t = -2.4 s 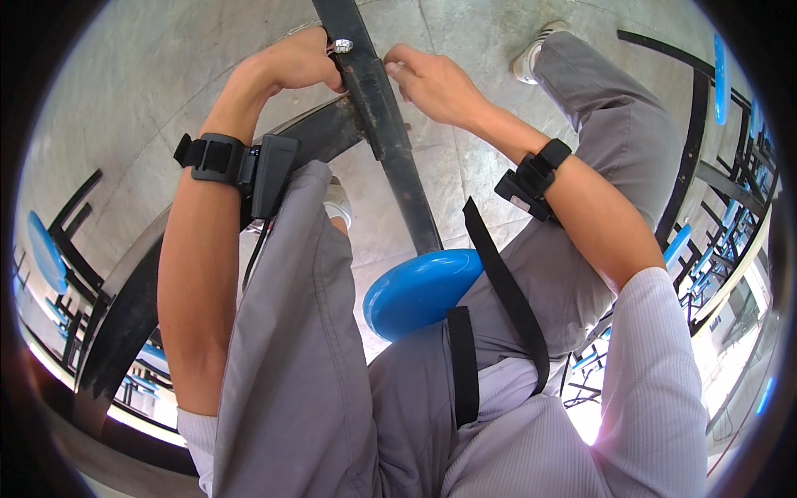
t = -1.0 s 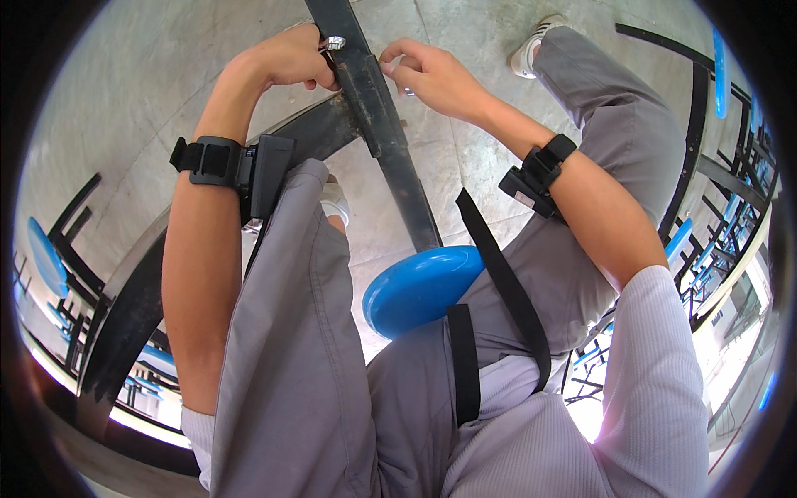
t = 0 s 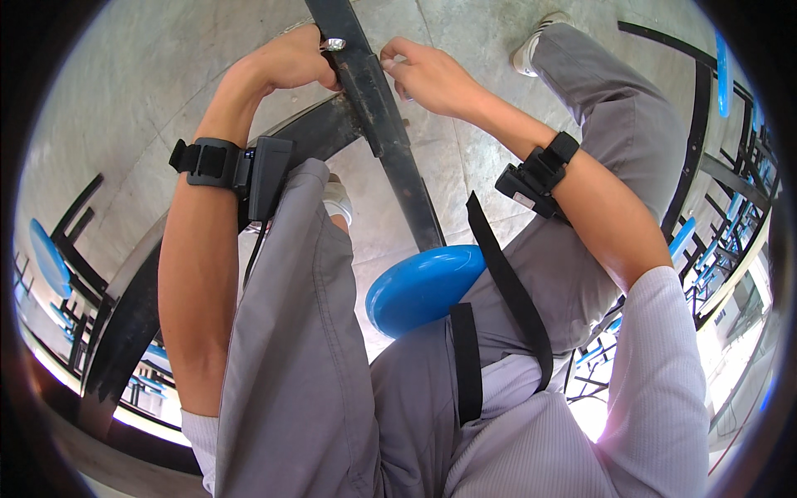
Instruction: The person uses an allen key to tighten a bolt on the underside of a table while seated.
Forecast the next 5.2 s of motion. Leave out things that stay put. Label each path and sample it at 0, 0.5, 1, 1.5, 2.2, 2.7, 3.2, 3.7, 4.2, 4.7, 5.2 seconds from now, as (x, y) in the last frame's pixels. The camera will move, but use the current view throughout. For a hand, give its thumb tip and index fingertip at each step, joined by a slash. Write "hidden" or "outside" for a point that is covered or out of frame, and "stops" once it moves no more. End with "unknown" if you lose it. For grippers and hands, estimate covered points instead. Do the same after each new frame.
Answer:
silver combination wrench: (331, 45) (328, 57) (237, 56) (280, 142) (288, 139) hidden (190, 486) (290, 227) (286, 168) (312, 197) (331, 164)
ratchet wrench with black grip: (420, 82) (429, 74) (456, 45) (432, 102) (396, 90) (362, 51) (362, 51) (480, 75) (515, 161) (486, 132) (477, 116)
left hand: (335, 86)/(329, 66) (332, 87)/(327, 66) outside (270, 47)/(267, 74) (304, 103)/(314, 86) unknown
right hand: (391, 64)/(391, 62) (411, 46)/(417, 54) (427, 57)/(443, 42) (455, 45)/(493, 36) (364, 57)/(381, 72) (324, 36)/(348, 62) (329, 48)/(349, 63) (457, 56)/(444, 59) (516, 98)/(520, 117) (458, 67)/(463, 92) (424, 73)/(439, 85)

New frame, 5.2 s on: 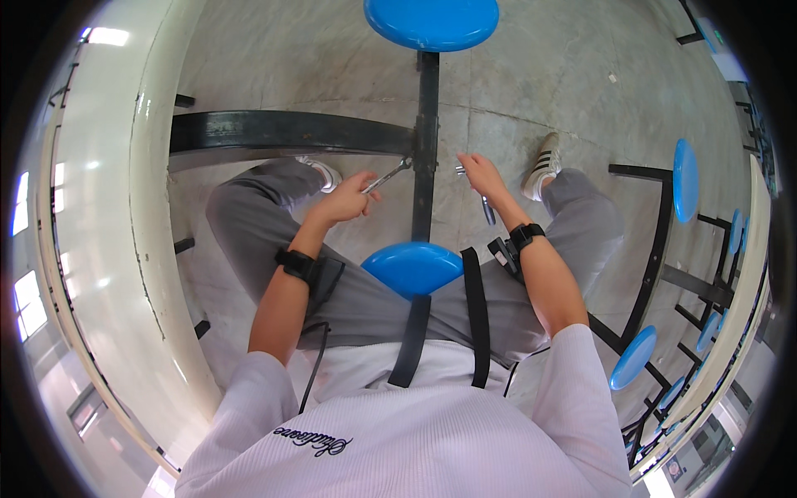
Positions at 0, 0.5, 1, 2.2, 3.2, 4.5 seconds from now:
silver combination wrench: (381, 181) (396, 211) (414, 197) (409, 201) (410, 203) (424, 154)
ratchet wrench with black grip: (482, 195) (461, 193) (462, 191) (451, 198) (451, 169) (447, 195)
left hand: (366, 200)/(378, 184) (405, 206)/(401, 189) (416, 198)/(416, 184) (408, 215)/(408, 184) (411, 214)/(411, 184) (424, 148)/(426, 155)
right hand: (459, 154)/(464, 169) (448, 153)/(448, 164) (452, 152)/(450, 162) (444, 152)/(442, 170) (457, 154)/(445, 161) (451, 149)/(445, 172)

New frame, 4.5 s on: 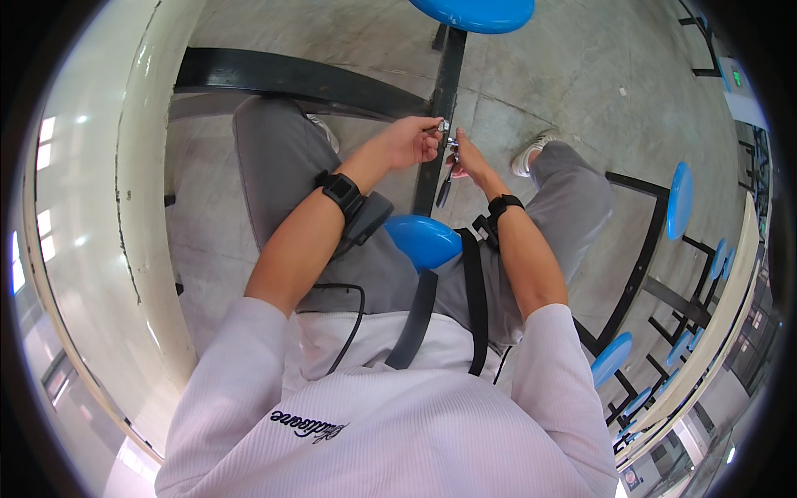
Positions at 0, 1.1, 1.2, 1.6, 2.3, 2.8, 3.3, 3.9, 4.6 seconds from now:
silver combination wrench: (438, 127) (402, 156) (401, 155) (427, 155) (410, 172) (404, 181) (409, 162) (411, 174) (415, 162)
left hand: (439, 122)/(440, 129) (407, 153)/(411, 157) (410, 150)/(413, 154) (432, 140)/(429, 147) (419, 183)/(413, 146) (411, 180)/(412, 162) (422, 147)/(419, 159) (419, 172)/(415, 158) (411, 178)/(410, 167)

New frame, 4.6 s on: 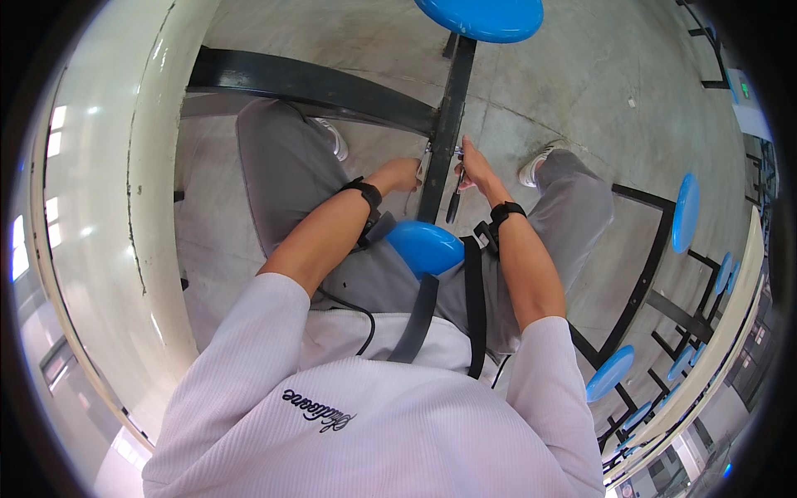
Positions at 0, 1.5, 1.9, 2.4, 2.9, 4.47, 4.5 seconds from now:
left hand: (417, 184)/(417, 173) (430, 156)/(424, 168) (434, 163)/(428, 177) (437, 148)/(436, 158) (429, 171)/(429, 161) (429, 162)/(428, 169) (429, 162)/(428, 169)

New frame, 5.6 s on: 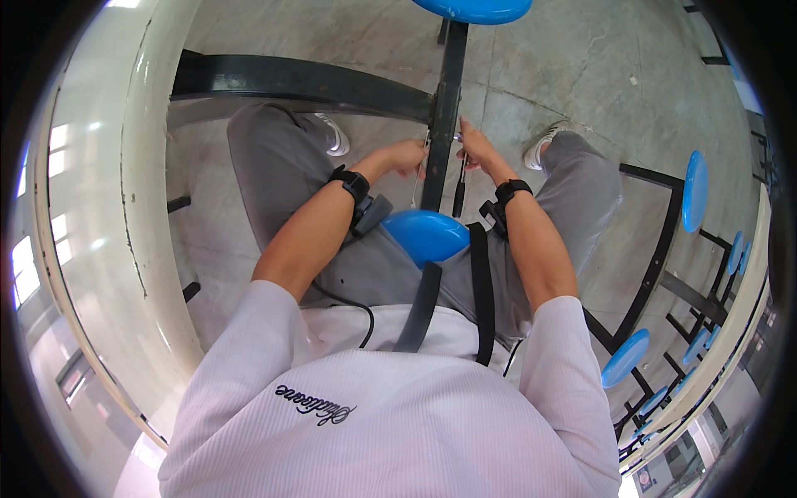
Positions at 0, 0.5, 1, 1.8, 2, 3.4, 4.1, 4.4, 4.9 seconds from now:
ratchet wrench with black grip: (462, 173) (462, 169) (463, 157) (464, 146) (465, 169) (456, 152) (458, 160) (458, 177) (465, 174)
left hand: (432, 149)/(433, 158) (428, 160)/(430, 168) (435, 170)/(431, 163) (429, 178)/(427, 137) (430, 178)/(427, 135) (419, 177)/(422, 136) (423, 171)/(419, 136) (424, 168)/(419, 136) (435, 162)/(429, 162)

